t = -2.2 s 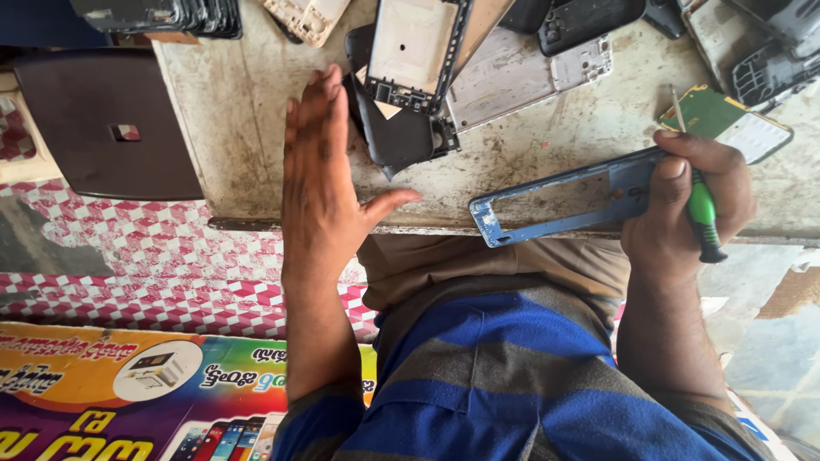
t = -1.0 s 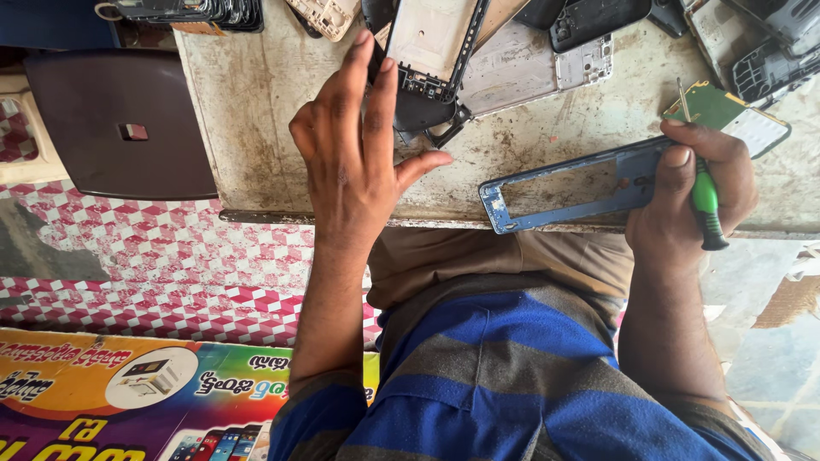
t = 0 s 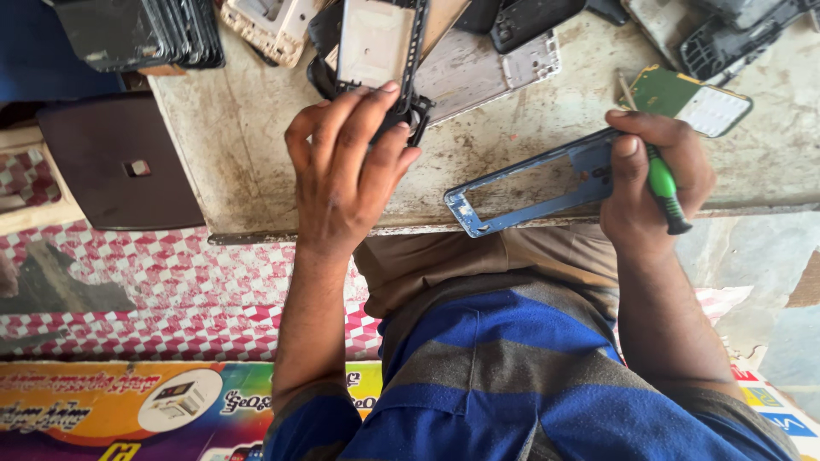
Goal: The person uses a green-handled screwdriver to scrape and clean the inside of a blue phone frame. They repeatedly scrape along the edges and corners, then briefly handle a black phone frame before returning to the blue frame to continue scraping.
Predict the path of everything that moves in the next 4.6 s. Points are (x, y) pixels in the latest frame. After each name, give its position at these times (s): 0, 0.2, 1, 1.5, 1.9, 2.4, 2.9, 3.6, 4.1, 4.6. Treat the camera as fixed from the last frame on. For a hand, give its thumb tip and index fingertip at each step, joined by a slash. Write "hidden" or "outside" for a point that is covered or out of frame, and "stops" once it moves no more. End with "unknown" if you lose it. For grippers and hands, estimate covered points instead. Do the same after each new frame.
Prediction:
blue phone frame: (541, 182) (539, 179) (655, 56) (644, 39) (631, 4) outside outside outside outside outside
green-handled screwdriver: (655, 164) (654, 161) outside outside (720, 101) (695, 89) (675, 81) (670, 115) (693, 115) (689, 114)
black phone back cover: (352, 83) (332, 58) (352, 110) stops
left hand: (420, 145)/(400, 130) (432, 143)/(405, 100) (552, 71)/(633, 1) (560, 63)/outside (558, 19)/outside (557, 18)/outside (572, 95)/outside (615, 39)/outside (610, 57)/outside (611, 54)/outside
right hand: (623, 134)/(622, 123) (622, 128)/(616, 127) outside outside (666, 86)/(651, 53) (614, 67)/(634, 57) (613, 77)/(644, 41) (614, 107)/(628, 77) (622, 94)/(646, 79) (633, 113)/(645, 81)

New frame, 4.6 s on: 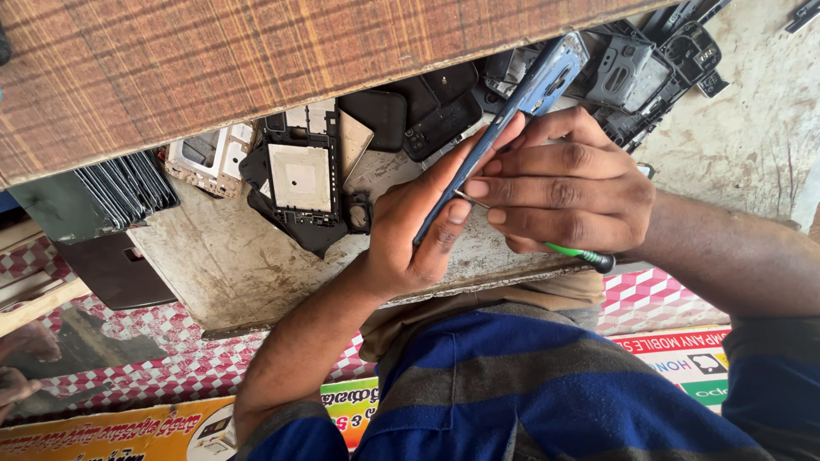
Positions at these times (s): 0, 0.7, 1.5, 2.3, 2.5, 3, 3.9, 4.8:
green-handled screwdriver: (541, 238) (544, 231) (550, 223) (541, 211) hidden hidden hidden hidden
right hand: (500, 236)/(503, 214) (502, 223)/(509, 208) (481, 230)/(486, 228) (499, 202)/(515, 202) (498, 222)/(510, 219) (493, 196)/(511, 197) (475, 194)/(496, 181) (510, 200)/(522, 203)

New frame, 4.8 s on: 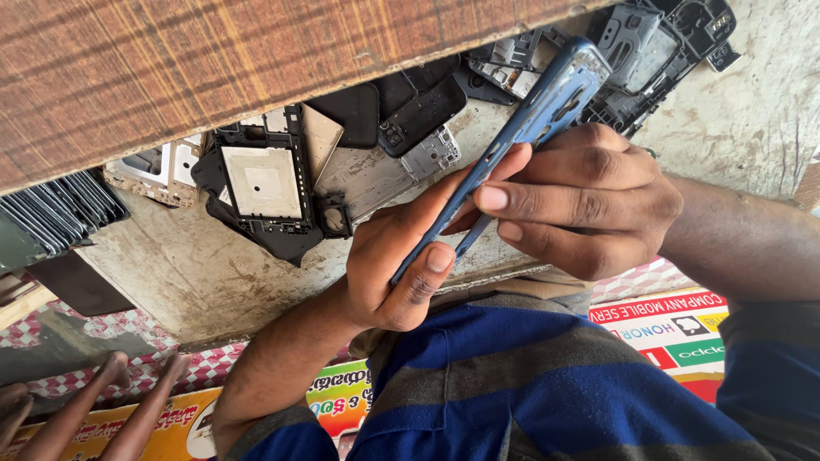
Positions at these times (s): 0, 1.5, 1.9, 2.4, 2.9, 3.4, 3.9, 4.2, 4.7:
left hand: (445, 246)/(474, 159) (444, 251)/(465, 163) (439, 243)/(462, 157) (442, 252)/(470, 165) (450, 255)/(479, 165) (455, 262)/(482, 172) (456, 259)/(476, 168) stops
right hand: (503, 223)/(516, 230) (468, 218)/(499, 230) (509, 201)/(527, 195) (531, 187)/(579, 190) (535, 185)/(580, 189) (526, 193)/(565, 195) (526, 196)/(547, 193) (523, 210)/(552, 214) (536, 192)/(583, 189)

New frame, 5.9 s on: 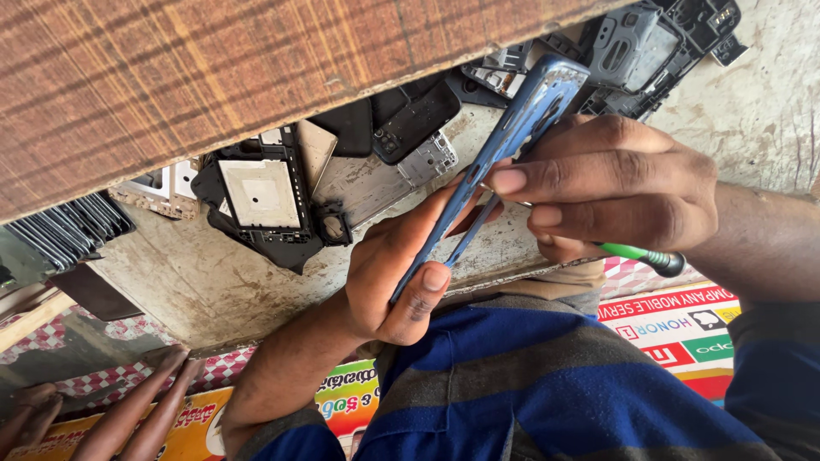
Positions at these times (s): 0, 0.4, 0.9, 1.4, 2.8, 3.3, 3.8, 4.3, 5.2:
blue phone frame: (487, 173) (481, 170) (477, 169) (473, 164) (482, 168) (478, 170) (470, 167) (453, 151) (437, 158)
green-handled screwdriver: (592, 238) (578, 242) (582, 226) (575, 238) (570, 235) (567, 234) (553, 227) (601, 224) (558, 170)
left hand: (440, 261)/(459, 174) (442, 263)/(451, 174) (429, 256)/(442, 171) (429, 255)/(443, 167) (435, 266)/(443, 178) (438, 268)/(446, 176) (433, 259)/(441, 169) (413, 249)/(421, 147) (427, 211)/(403, 194)
right hand: (526, 229)/(553, 212) (510, 232)/(536, 220) (517, 218)/(550, 203) (503, 220)/(531, 212) (507, 217)/(524, 202) (502, 210)/(536, 195) (495, 202)/(520, 192) (536, 184)/(564, 167) (502, 201)/(498, 164)

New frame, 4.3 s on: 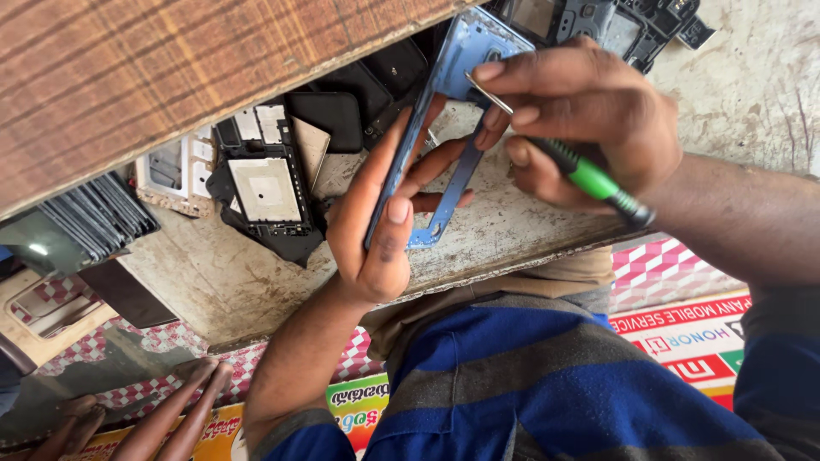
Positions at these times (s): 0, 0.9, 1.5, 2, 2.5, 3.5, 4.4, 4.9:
blue phone frame: (442, 131) (428, 145) (411, 158) (419, 153) (419, 153) (412, 167) stops
green-handled screwdriver: (566, 159) (528, 120) (530, 143) (532, 138) (531, 144) (543, 187) (550, 160) (554, 150)
left hand: (396, 197)/(402, 106) (415, 177)/(390, 157) (438, 203)/(417, 194) (441, 207)/(419, 206) (441, 210)/(415, 209) (373, 222)/(395, 225) (416, 216)/(404, 208) (147, 348)/(127, 339)
right hand: (505, 128)/(528, 108) (479, 153)/(476, 125) (510, 207)/(489, 151) (523, 195)/(493, 145) (524, 208)/(494, 154) (530, 242)/(499, 187) (547, 211)/(508, 169) (506, 216)/(493, 167)

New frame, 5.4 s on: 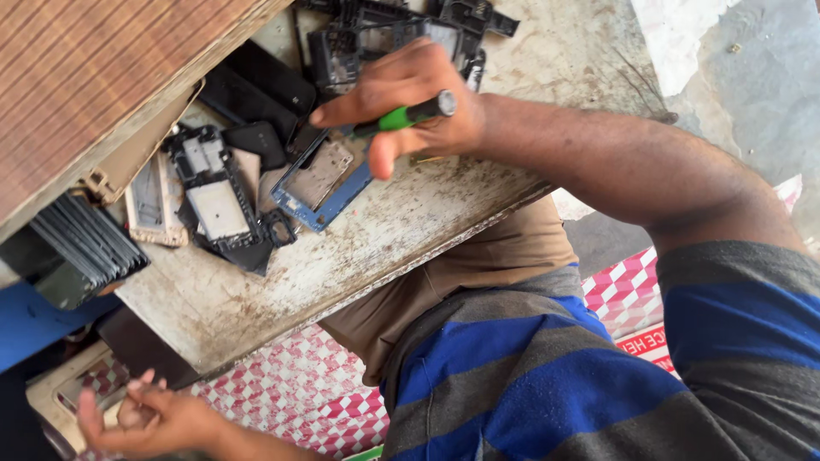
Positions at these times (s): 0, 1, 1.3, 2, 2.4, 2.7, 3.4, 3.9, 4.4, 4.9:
blue phone frame: (328, 169) (328, 169) (328, 169) (328, 169) (328, 169) (328, 169) (330, 158) (335, 158) (306, 189) (273, 151)
green-handled screwdriver: (387, 123) (475, 217) (402, 160) outside outside (237, 283) (340, 310) hidden hidden hidden
right hand: (388, 182)/(338, 124) (374, 206)/(393, 183) (309, 342)/(331, 305) (229, 345)/(252, 317) (200, 316)/(223, 294) (279, 374)/(292, 356) (354, 404)/(362, 387) (333, 381)/(342, 366) (323, 333)/(332, 319) (311, 324)/(296, 298)

